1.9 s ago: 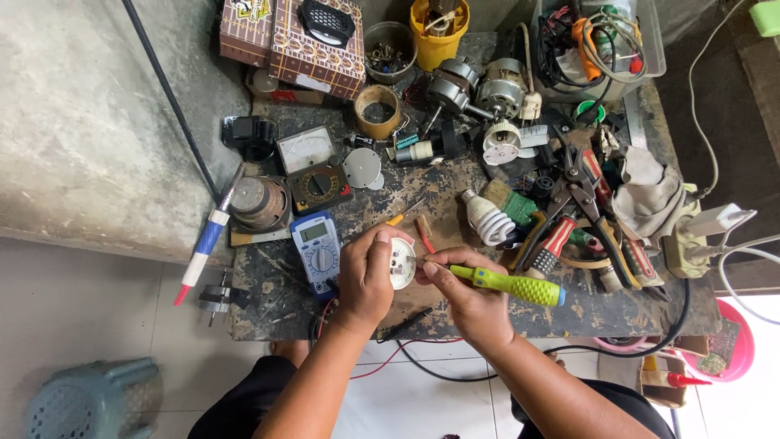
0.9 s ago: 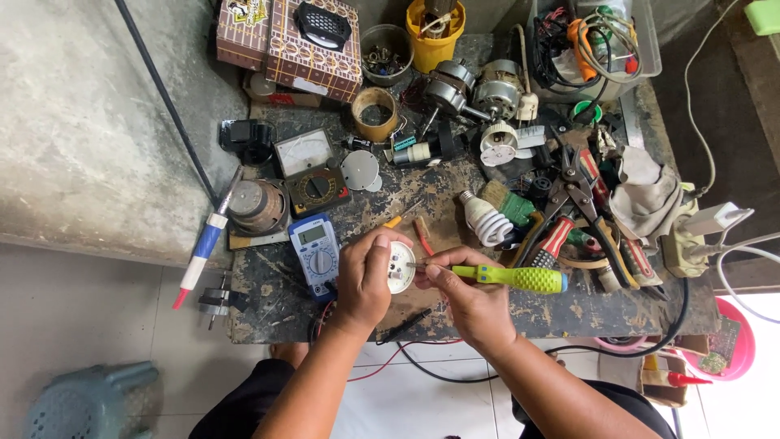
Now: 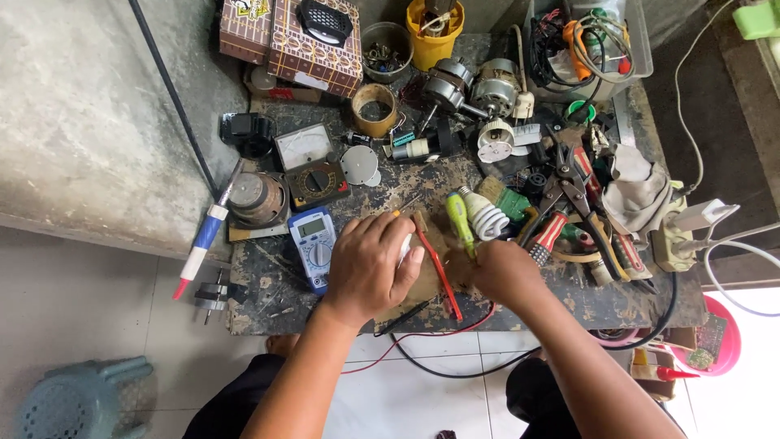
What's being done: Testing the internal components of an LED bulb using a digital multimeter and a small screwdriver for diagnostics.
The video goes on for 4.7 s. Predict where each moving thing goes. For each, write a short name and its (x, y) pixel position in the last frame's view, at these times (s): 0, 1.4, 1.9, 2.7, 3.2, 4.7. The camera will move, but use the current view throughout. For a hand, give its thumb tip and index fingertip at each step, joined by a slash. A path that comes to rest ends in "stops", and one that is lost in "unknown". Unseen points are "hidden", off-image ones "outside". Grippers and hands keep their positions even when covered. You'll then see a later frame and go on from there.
white LED bulb without its dome: (403, 248) (383, 245) (386, 245) (374, 248) hidden (397, 251)
red toothbrush: (438, 268) (437, 244) (432, 258) (434, 253) (449, 242) (428, 241)
left hand: (421, 254)/(414, 233) (350, 222)/(395, 230) (352, 219)/(400, 230) (336, 224)/(391, 232) (417, 248)/(396, 229) (362, 211)/(418, 227)
right hand: (470, 273)/(478, 277) (460, 259)/(448, 250) (451, 272)/(447, 270) (456, 269)/(454, 274) (466, 272)/(461, 249) (419, 271)/(418, 258)

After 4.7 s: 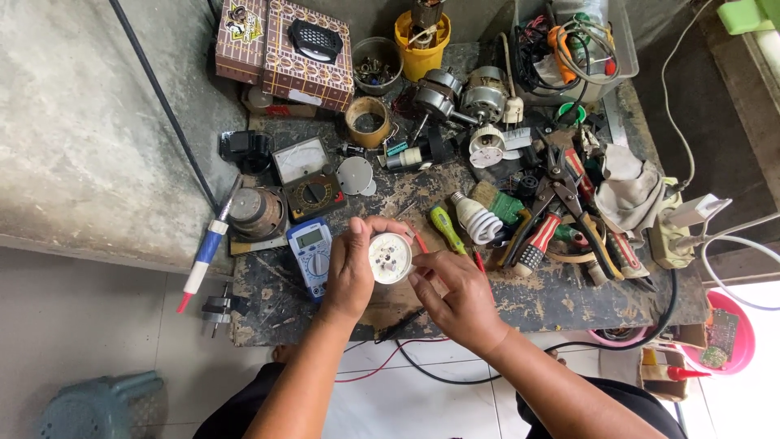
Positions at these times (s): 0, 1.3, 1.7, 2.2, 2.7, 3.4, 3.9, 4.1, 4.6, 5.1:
white LED bulb without its dome: (389, 257) (394, 256) (398, 257) (398, 254) (400, 253) (410, 249) stops
left hand: (351, 219)/(408, 233) (360, 222)/(399, 213) (363, 225)/(399, 210) (380, 239)/(399, 203) (396, 257)/(404, 202) (414, 258)/(421, 208) (409, 267)/(416, 199) (399, 275)/(417, 205) (400, 256)/(416, 206) (396, 260)/(414, 205)
right hand: (412, 276)/(411, 263) (408, 280)/(414, 259) (402, 285)/(407, 265) (408, 275)/(405, 264) (407, 276)/(405, 269) (421, 268)/(422, 261) (425, 263)/(422, 236) stops

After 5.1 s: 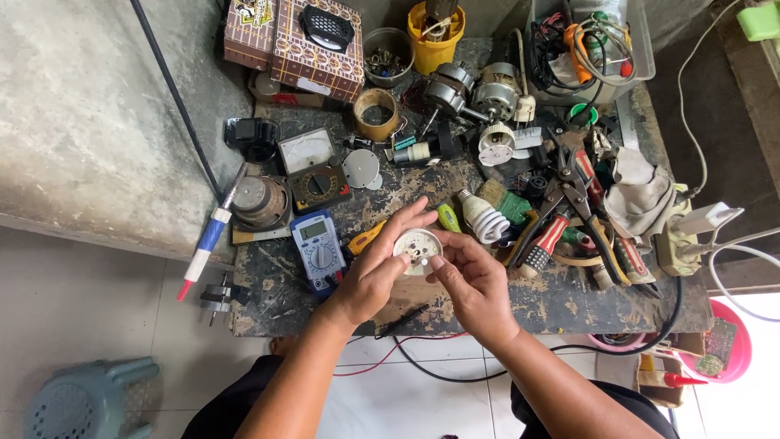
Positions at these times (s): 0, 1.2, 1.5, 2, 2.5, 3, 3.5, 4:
white LED bulb without its dome: (418, 251) (417, 252) (417, 252) (420, 252) (419, 249) (404, 224) (405, 228) (405, 236)
left hand: (403, 256)/(423, 201) (402, 253)/(419, 200) (401, 250)/(421, 211) (401, 258)/(405, 260) (414, 273)/(420, 228) (414, 246)/(401, 201) (381, 211)/(402, 231) (389, 215)/(407, 238)
right hand: (432, 259)/(431, 231) (435, 255)/(429, 235) (436, 255)/(429, 236) (438, 255)/(430, 238) (438, 251)/(430, 236) (452, 247)/(440, 222) (426, 262)/(427, 245) (424, 269)/(425, 258)

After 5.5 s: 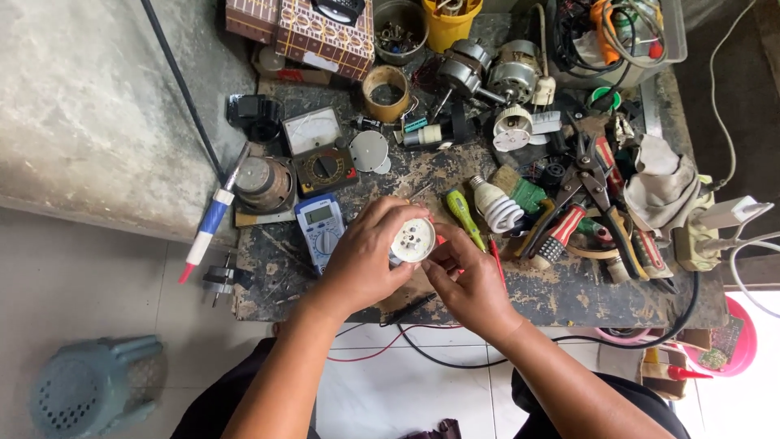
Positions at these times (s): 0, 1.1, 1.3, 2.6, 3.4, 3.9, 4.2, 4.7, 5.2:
white LED bulb without its dome: (412, 240) (406, 240) (403, 243) (375, 254) stops
black multimeter probe: (412, 307) (412, 307) (412, 307) (409, 317) (382, 328) (354, 269) (375, 282) (417, 269) (412, 253)
red multimeter probe: (496, 259) (496, 259) (496, 259) (496, 259) (493, 251) hidden hidden hidden (475, 252)
left hand: (406, 262)/(427, 213) (422, 263)/(406, 214) (422, 266)/(405, 212) (345, 289)/(346, 300) (396, 300)/(419, 304) (376, 269)/(375, 235) (407, 279)/(419, 255) (433, 277)/(448, 257) (422, 259)/(436, 234)
right hand: (428, 267)/(431, 227) (436, 270)/(428, 227) (435, 271)/(428, 226) (439, 301)/(429, 301) (497, 281)/(487, 277) (492, 272)/(494, 263) (482, 268)/(494, 255) (504, 270)/(503, 257) (474, 271)/(477, 256)

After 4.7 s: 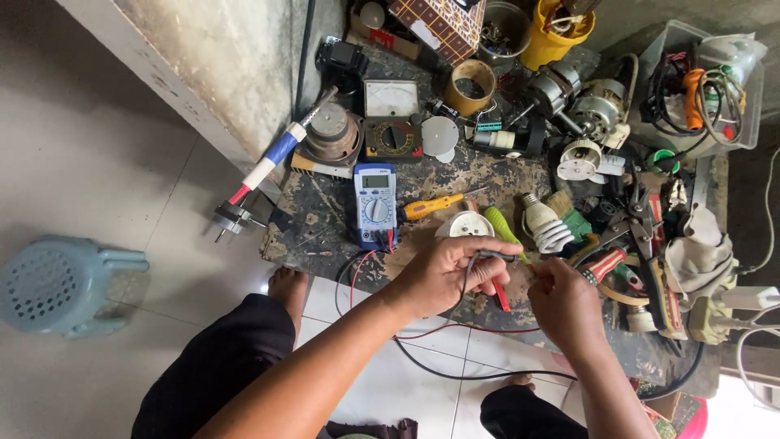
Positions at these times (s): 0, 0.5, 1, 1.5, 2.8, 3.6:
black multimeter probe: (496, 255) (499, 237) (498, 240) (495, 243) (444, 211) (451, 219)
red multimeter probe: hidden (532, 258) (529, 258) (527, 261) (538, 256) (515, 232)
left hand: (502, 268)/(517, 254) (497, 247)/(512, 229) (500, 250)/(515, 233) (498, 252)/(515, 236) (452, 216)/(453, 206) (451, 225)/(459, 216)
right hand: (533, 287)/(534, 275) (530, 276)/(540, 262) (528, 276)/(538, 260) (524, 277)/(534, 261) (520, 251)/(518, 238) (500, 227)/(496, 222)

